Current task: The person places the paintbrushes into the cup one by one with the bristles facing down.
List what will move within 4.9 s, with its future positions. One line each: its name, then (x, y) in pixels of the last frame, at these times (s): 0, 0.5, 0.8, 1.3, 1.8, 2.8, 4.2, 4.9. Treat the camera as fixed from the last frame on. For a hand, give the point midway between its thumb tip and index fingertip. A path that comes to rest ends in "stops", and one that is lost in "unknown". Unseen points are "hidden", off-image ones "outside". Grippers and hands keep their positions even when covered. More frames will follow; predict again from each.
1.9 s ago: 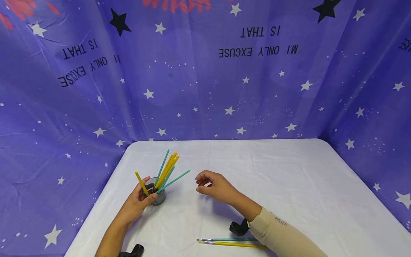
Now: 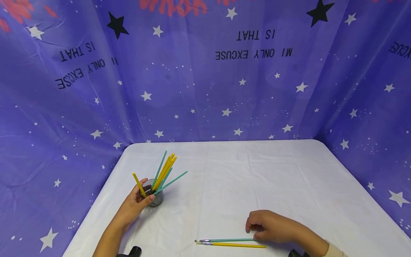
teal paintbrush: (229, 240) (228, 239) (228, 238) (227, 240) (228, 236) (215, 183) (169, 181) (163, 185)
right hand: (252, 239) (251, 240) (250, 239) (251, 237) (247, 226) (232, 176) (180, 173) (172, 180)

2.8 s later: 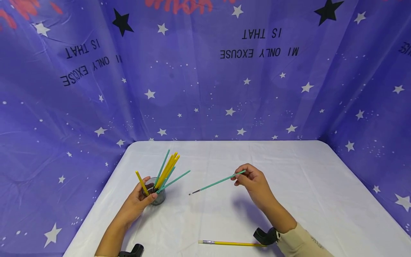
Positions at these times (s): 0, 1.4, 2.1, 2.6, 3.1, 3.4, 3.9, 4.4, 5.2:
teal paintbrush: (218, 183) (171, 179) (165, 184) stops
right hand: (235, 176) (183, 172) (174, 179) (209, 187) (244, 203) (252, 219) (254, 244) (253, 248) (252, 232)

